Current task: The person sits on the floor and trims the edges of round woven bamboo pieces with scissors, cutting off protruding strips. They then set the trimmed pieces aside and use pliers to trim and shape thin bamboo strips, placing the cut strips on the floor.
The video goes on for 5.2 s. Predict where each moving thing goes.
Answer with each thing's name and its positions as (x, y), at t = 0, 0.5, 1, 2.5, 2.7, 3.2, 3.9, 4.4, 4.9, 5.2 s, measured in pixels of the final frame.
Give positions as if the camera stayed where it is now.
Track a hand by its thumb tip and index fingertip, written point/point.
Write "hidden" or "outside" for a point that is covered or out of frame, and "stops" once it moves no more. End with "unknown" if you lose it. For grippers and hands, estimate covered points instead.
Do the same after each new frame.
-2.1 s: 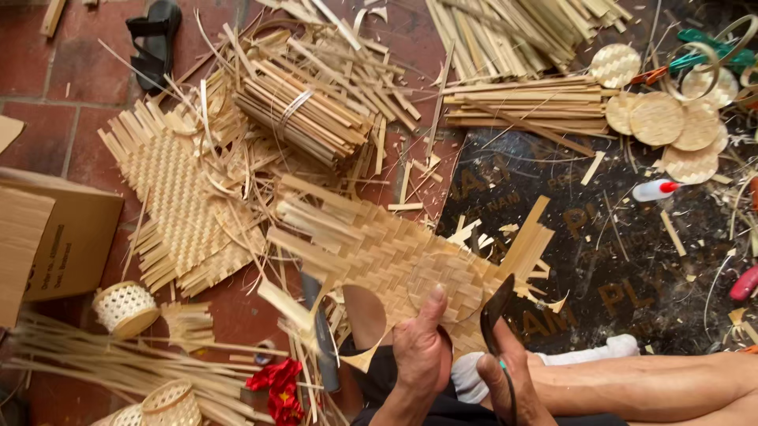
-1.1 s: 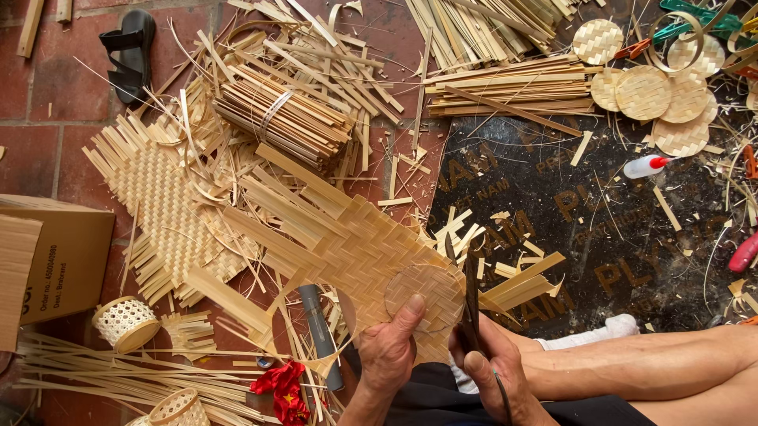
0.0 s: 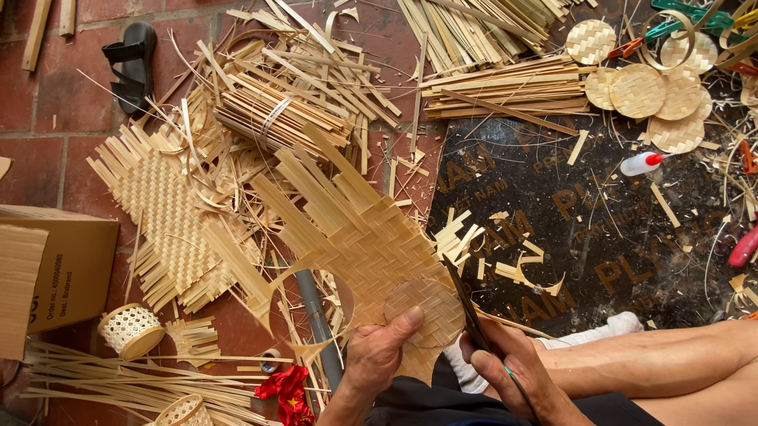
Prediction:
large dark scissors: (471, 322) (492, 335) (491, 338) (495, 347) (495, 348) (491, 353) (490, 350) (521, 310) (527, 286) (565, 275)
woven bamboo sheet with round cutouts: (377, 254) (393, 258) (414, 267) (457, 286) (459, 286) (467, 297) (459, 297) (444, 267) (481, 251) (522, 238)
round woven bamboo disc: (424, 314) (435, 326) (436, 339) (441, 359) (439, 361) (428, 368) (431, 374) (437, 338) (455, 325) (469, 273)
left hand: (411, 314)/(420, 298) (424, 327)/(433, 311) (427, 336)/(437, 319) (441, 347)/(454, 313) (438, 353)/(449, 324) (429, 363)/(437, 353) (431, 366)/(445, 344) (437, 330)/(448, 311) (421, 284)/(447, 283) (438, 316)/(436, 289)
right hand: (475, 357)/(458, 325) (492, 367)/(474, 326) (494, 367)/(467, 330) (494, 375)/(470, 336) (499, 376)/(478, 346) (492, 376)/(474, 354) (497, 375)/(484, 358) (512, 333)/(500, 315) (490, 321)/(498, 291) (500, 293)/(524, 272)

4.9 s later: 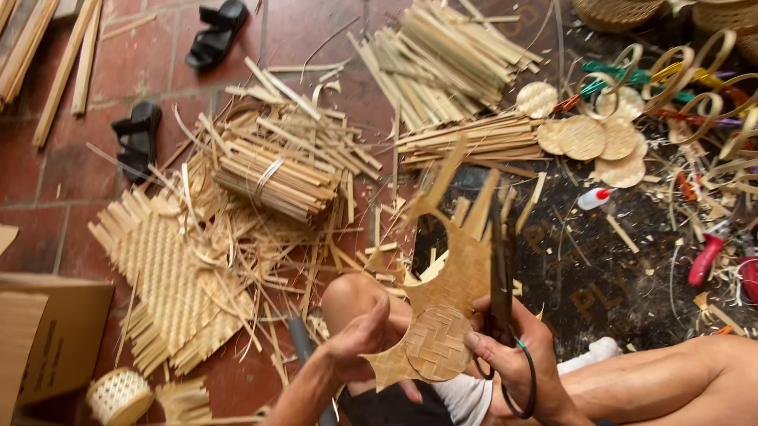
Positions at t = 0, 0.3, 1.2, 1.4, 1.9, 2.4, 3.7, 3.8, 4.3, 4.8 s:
large dark scissors: (501, 302) (533, 288) (479, 343) (469, 344) (470, 337) (471, 343) (482, 353) (485, 354) (492, 353) (513, 362)
woven bamboo sheet with round cutouts: (456, 272) (491, 258) (429, 252) (460, 271) (495, 305) (500, 324) (525, 335) (523, 336) (514, 339) (519, 329)
round woven bamboo disc: (439, 343) (448, 294) (377, 280) (397, 293) (424, 318) (424, 326) (438, 347) (440, 348) (447, 352) (462, 361)
left hand: (403, 306)/(428, 305) (424, 338)/(421, 313) (381, 283)/(380, 269) (403, 298)/(409, 286) (428, 323)/(439, 314) (429, 332)/(440, 321) (442, 354)/(456, 340) (443, 356)/(457, 341) (448, 362)/(460, 352) (463, 372)/(473, 359)
right hand: (471, 337)/(477, 309) (477, 310)/(497, 289) (505, 384)/(471, 355) (498, 380)/(461, 364) (486, 370)/(450, 345) (496, 380)/(454, 351) (503, 389)/(475, 345) (507, 386)/(485, 342) (502, 389)/(475, 339) (518, 393)/(489, 348)

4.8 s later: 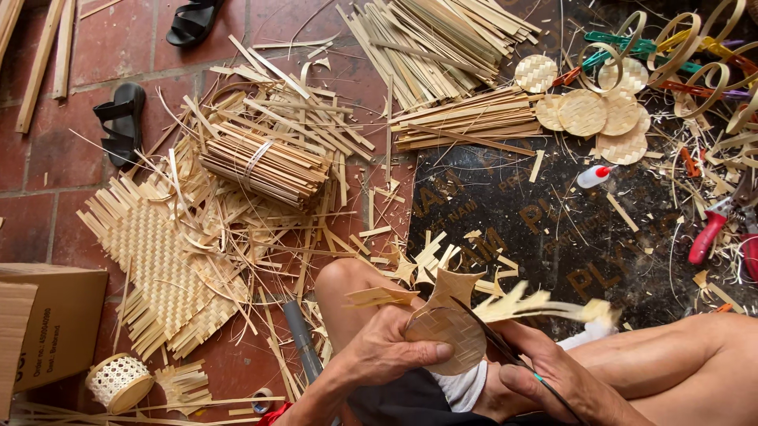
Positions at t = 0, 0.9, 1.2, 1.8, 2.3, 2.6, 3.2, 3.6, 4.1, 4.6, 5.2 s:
large dark scissors: (497, 341) (499, 336) (500, 339) (538, 347) (525, 267) (545, 274) (461, 337) (477, 312) (480, 313) (485, 315) (489, 317)
woven bamboo sheet with round cutouts: (503, 308) (496, 309) (496, 308) (454, 269) (493, 251) (503, 240) (456, 243) (494, 282) (501, 292) (495, 289) (481, 275)
round woven bamboo disc: (445, 341) (454, 344) (452, 347) (406, 273) (448, 281) (460, 268) (394, 263) (424, 286) (435, 297) (437, 310) (438, 313)
left hand: (446, 352)/(457, 338) (450, 359)/(444, 344) (448, 362)/(446, 346) (402, 278)/(375, 268) (443, 286)/(450, 281) (460, 286)/(462, 262) (396, 261)/(391, 241) (430, 287)/(434, 278) (443, 299)/(451, 291) (449, 315)/(456, 294) (448, 318)/(458, 300)
right hand: (501, 372)/(475, 327) (515, 373)/(503, 349) (512, 370)/(503, 348) (523, 367)/(513, 340) (481, 288)/(494, 266) (489, 287)/(509, 271) (473, 375)/(458, 327) (508, 341)/(448, 322) (477, 348)/(467, 326) (482, 353)/(474, 330) (493, 351)/(475, 313)

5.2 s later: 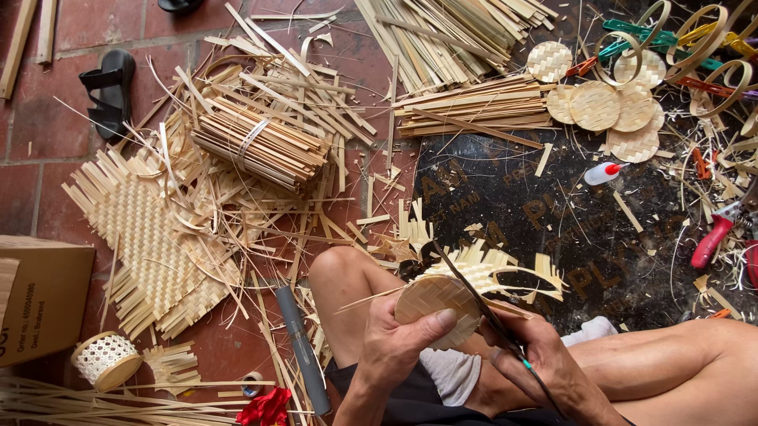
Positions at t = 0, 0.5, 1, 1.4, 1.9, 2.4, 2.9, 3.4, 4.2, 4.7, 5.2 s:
large dark scissors: (488, 315) (494, 321) (497, 325) (494, 327) (492, 357) (492, 354) (492, 353) (491, 356) (553, 290) (637, 309) (619, 293)
woven bamboo sheet with round cutouts: (483, 272) (482, 271) (470, 274) (449, 276) (460, 219) (435, 182) stops
round woven bamboo disc: (437, 311) (440, 324) (438, 337) (436, 345) (431, 363) (443, 374) (439, 382) (445, 385) (493, 299) (558, 312) (550, 305)
round woven bamboo disc: hidden hidden hidden hidden hidden hidden hidden hidden (466, 276) (576, 107) (576, 107)
left hand: (447, 317)/(458, 298) (451, 331)/(462, 311) (449, 342)/(461, 324) (450, 352)/(463, 338) (447, 386)/(460, 365) (453, 391)/(457, 376) (441, 402)/(457, 378) (448, 405)/(460, 372) (467, 266)/(478, 269) (529, 150)/(523, 148) (427, 190)/(406, 181)
right hand: (491, 350)/(474, 309) (505, 355)/(490, 329) (508, 356)/(502, 338) (510, 360)/(478, 318) (529, 376)/(485, 313) (531, 387)/(489, 329) (541, 371)/(499, 335) (546, 371)/(505, 335) (523, 304)/(538, 277) (591, 322)/(607, 301) (582, 312)/(594, 291)

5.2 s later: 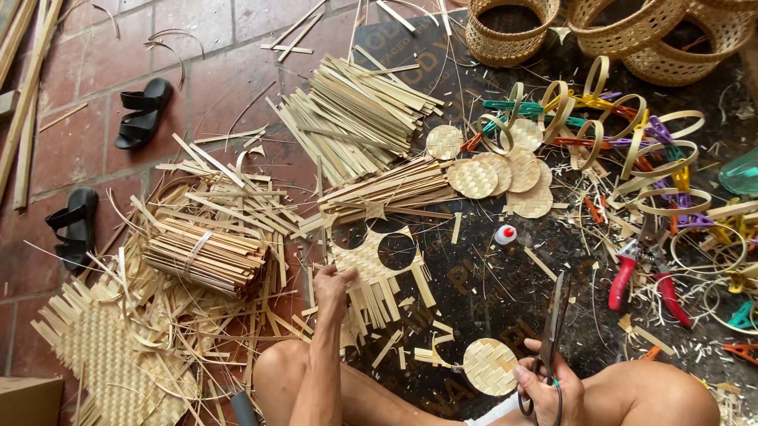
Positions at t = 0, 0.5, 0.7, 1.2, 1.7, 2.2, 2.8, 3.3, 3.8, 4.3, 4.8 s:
large dark scissors: (550, 343) (574, 346) (526, 334) (291, 379) (291, 396) (299, 397) (293, 424) outside (328, 425) (484, 358) (388, 404)
woven bamboo sheet with round cutouts: (361, 263) (355, 299) (325, 356) outside outside outside outside outside outside (290, 392) (322, 341)
round woven bamboo disc: (490, 366) (509, 356) (465, 361) hidden hidden hidden hidden hidden hidden (268, 402) (312, 359)
left hand: (357, 270)/(339, 263) (340, 315)/(345, 309) (304, 376)/(314, 365) outside outside outside outside outside outside/(327, 421) (255, 412)/(250, 378) (298, 371)/(315, 344)
right hand: (519, 369)/(529, 344) (538, 366)/(551, 339) (493, 361)/(501, 326) (297, 415)/(292, 393) (291, 424)/(289, 389) outside/(297, 400) outside/(292, 408) outside/(317, 406) outside/(335, 398) (469, 400)/(470, 365) outside/(387, 385)

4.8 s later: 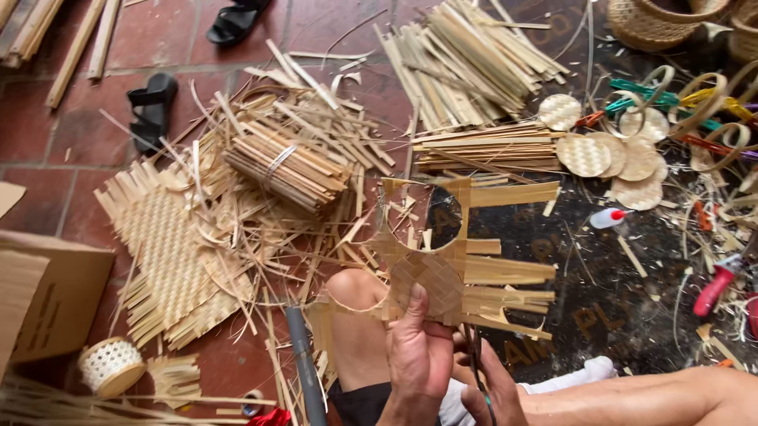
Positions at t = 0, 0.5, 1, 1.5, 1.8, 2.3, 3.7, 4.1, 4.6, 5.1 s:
large dark scissors: (474, 349) (485, 347) (458, 340) (464, 336) (467, 340) (471, 337) (478, 359) (481, 359) (495, 372) (491, 371)
woven bamboo sheet with round cutouts: (436, 270) (458, 282) (419, 292) (423, 297) (426, 300) (423, 301) (426, 312) (429, 315) (440, 334) (440, 340)
round woven bamboo disc: (426, 284) (447, 298) (416, 305) (425, 312) (427, 316) (429, 321) (431, 342) (436, 347) (447, 363) (448, 371)
left hand: (415, 290)/(426, 272) (438, 303)/(443, 284) (408, 312)/(412, 298) (416, 314)/(416, 296) (418, 321)/(419, 301) (422, 324)/(426, 309) (425, 343)/(432, 329) (426, 345)/(434, 336) (439, 361)/(448, 351) (440, 367)/(449, 357)
right hand: (470, 391)/(468, 333) (478, 382)/(473, 342) (451, 363)/(446, 340) (456, 361)/(445, 330) (462, 368)/(451, 331) (465, 371)/(459, 348) (478, 394)/(472, 377) (481, 393)/(466, 354) (501, 407)/(480, 350) (500, 409)/(493, 364)

